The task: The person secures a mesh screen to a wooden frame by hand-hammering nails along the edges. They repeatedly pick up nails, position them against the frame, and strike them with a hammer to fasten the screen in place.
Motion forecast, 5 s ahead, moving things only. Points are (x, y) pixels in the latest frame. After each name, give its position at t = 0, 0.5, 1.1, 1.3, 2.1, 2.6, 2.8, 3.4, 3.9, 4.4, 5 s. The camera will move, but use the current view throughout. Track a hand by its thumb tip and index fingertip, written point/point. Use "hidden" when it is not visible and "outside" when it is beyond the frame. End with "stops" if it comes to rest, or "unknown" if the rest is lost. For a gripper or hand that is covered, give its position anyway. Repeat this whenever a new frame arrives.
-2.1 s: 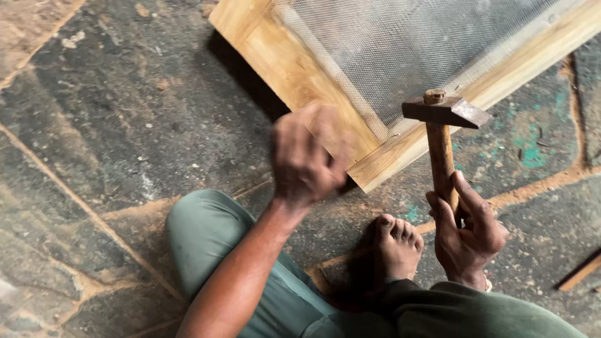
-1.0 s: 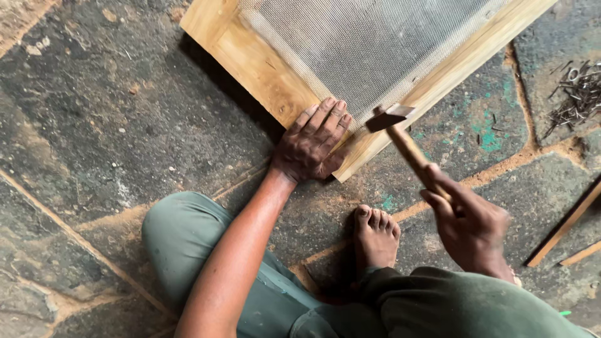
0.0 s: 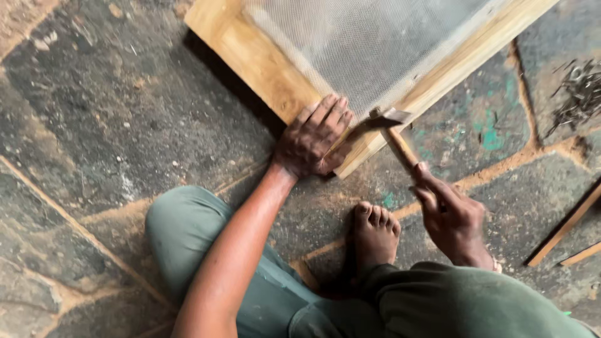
wooden-handled hammer: (404, 152) (416, 145) (402, 162) (401, 166) hidden hidden hidden (427, 190) stops
wooden frame with mesh screen: (366, 45) (366, 45) (366, 45) (366, 45) outside outside outside outside outside outside (288, 41)
left hand: (350, 149)/(350, 111) (352, 152)/(348, 111) (352, 156)/(348, 113) (352, 156)/(345, 111) (265, 5)/outside outside outside/(216, 6) (112, 64)/(143, 116) (116, 69)/(132, 91) (150, 76)/(154, 119) (150, 74)/(163, 97)
right hand: (419, 195)/(423, 176) (427, 187)/(433, 168) (416, 186)/(412, 175) (414, 188)/(416, 180) (380, 168)/(398, 143) (375, 151)/(398, 129) (369, 164)/(401, 139) (351, 170)/(371, 124) (414, 121)/(418, 116) (483, 121)/(489, 125) (487, 125)/(492, 131)

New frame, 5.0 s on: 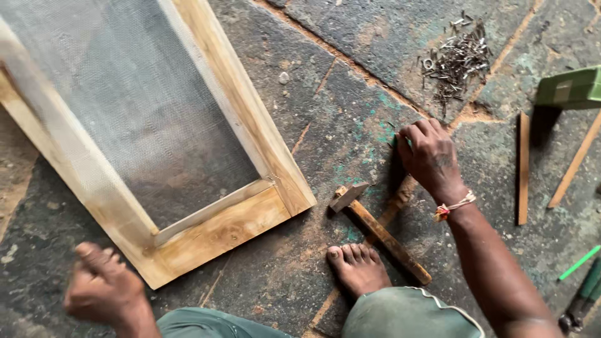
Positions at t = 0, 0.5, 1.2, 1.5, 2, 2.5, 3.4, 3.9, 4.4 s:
small metal nail: hidden hidden (283, 213) (242, 194) (252, 182) hidden hidden hidden hidden
left hand: (85, 251)/(112, 256) (245, 214)/(240, 210) (277, 215)/(281, 211) (241, 198)/(242, 192) (250, 184)/(249, 183) (250, 186)/(247, 175) (252, 184)/(250, 174) stops
right hand: (394, 133)/(402, 136) (402, 131)/(411, 136) (287, 218)/(284, 206) (271, 210)/(258, 179) (274, 211)/(265, 186) (275, 211)/(263, 186) (293, 191)/(277, 186) (284, 191)/(274, 178) (281, 186)/(264, 185)

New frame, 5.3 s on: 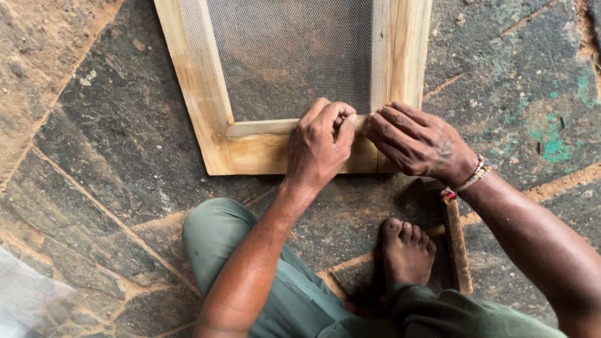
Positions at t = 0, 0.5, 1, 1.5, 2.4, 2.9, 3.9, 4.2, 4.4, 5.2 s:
wooden-handled hammer: (454, 232) (454, 232) (454, 232) (481, 205) (412, 164) (422, 169) (408, 158) (413, 160) (408, 159) (464, 184)
left hand: (353, 118)/(350, 117) (356, 121)/(351, 120) (355, 123)/(352, 118) (355, 124)/(350, 120) (353, 128)/(350, 122) (340, 130)/(339, 116) (339, 131)/(338, 119) (338, 131)/(336, 118) (340, 131)/(338, 116) (205, 94)/(203, 111)
right hand: (377, 137)/(364, 127) (372, 135)/(359, 126) (435, 180)/(463, 167) (473, 220)/(501, 203) (415, 189)/(423, 172) (418, 184)/(432, 168) (421, 178)/(425, 162) (418, 177)/(421, 164) (421, 182)/(420, 165) outside

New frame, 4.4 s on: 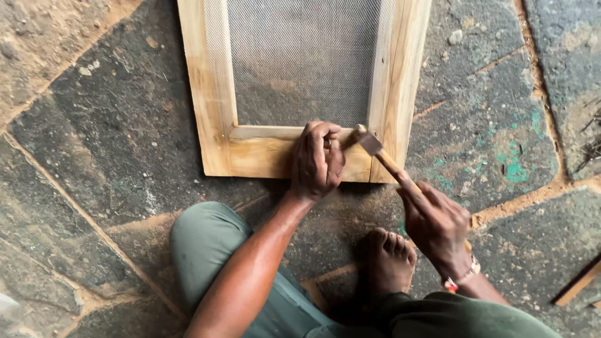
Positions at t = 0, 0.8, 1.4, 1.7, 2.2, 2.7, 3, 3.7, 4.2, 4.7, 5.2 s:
wooden-handled hammer: (394, 171) (440, 198) stops
small metal nail: hidden hidden hidden hidden (372, 176) (332, 124) (337, 127) (338, 127) hidden hidden hidden
left hand: (335, 141)/(335, 128) (207, 97)/(202, 114) (201, 96)/(189, 103) (325, 125)/(311, 113) (368, 179)/(366, 172) (328, 125)/(328, 122) (333, 130)/(334, 123) (332, 126)/(335, 120) (334, 127)/(336, 121) (335, 129)/(339, 120) (335, 134)/(337, 128)
right hand: (403, 195)/(404, 178) (582, 161)/(583, 160) (595, 131)/outside (541, 163)/(532, 165) (381, 177)/(370, 176) (364, 143)/(372, 133) (356, 145)/(353, 129) (362, 151)/(350, 132) (362, 147)/(352, 143) (359, 154)/(352, 147) (357, 156)/(351, 146)

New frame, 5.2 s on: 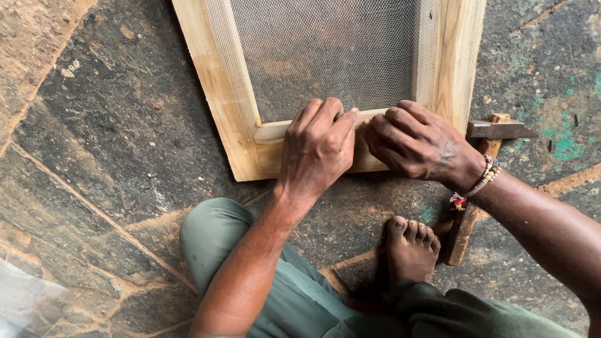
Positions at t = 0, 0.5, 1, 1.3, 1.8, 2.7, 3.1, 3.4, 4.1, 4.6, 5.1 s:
wooden-handled hammer: (475, 188) (475, 188) (479, 182) (479, 181) (479, 180) (432, 167) (420, 162) (412, 158) (436, 159) (426, 153) (428, 146)
left hand: (350, 122)/(351, 115) (353, 122)/(349, 120) (353, 120)/(349, 119) (354, 120)/(349, 120) (354, 121)/(349, 119) (355, 121)/(349, 118) (355, 121)/(350, 117) (351, 125)/(348, 119) (257, 88)/(207, 70) (255, 88)/(215, 75) (256, 89)/(215, 76)
right hand: (376, 144)/(368, 133) (435, 149)/(448, 136) (466, 184)/(488, 182) (465, 183)/(490, 180) (467, 183)/(492, 180) (428, 197)/(449, 162) (412, 188)/(434, 161) (413, 186)/(422, 164) (424, 180)/(450, 158) (421, 182)/(436, 152) (429, 184)/(439, 146)

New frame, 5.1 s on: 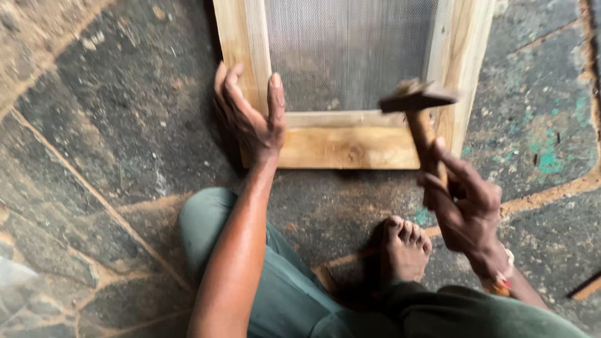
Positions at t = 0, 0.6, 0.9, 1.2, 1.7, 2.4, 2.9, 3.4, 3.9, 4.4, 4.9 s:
wooden-handled hammer: (426, 146) (404, 161) (390, 152) (469, 173) (488, 190) stops
wooden frame with mesh screen: (349, 60) (349, 60) (349, 60) (349, 60) outside outside outside stops
small metal nail: hidden hidden hidden hidden hidden hidden hidden outside outside (396, 153) (385, 160)
left hand: (276, 80)/(239, 64) (276, 79)/(240, 65) (276, 79)/(239, 67) (286, 83)/(252, 73) (297, 84)/(283, 91) (290, 83)/(273, 95) (274, 79)/(265, 94) (276, 70)/(266, 87) (272, 77)/(255, 88) (364, 152)/(368, 140) (375, 158)/(372, 159)
right hand: (425, 181)/(436, 146) (411, 173)/(415, 162) (414, 180)/(401, 157) (455, 189)/(481, 164) (488, 166)/(542, 142) (418, 121)/(476, 64) outside outside outside (396, 162)/(410, 156) (381, 174)/(393, 160)

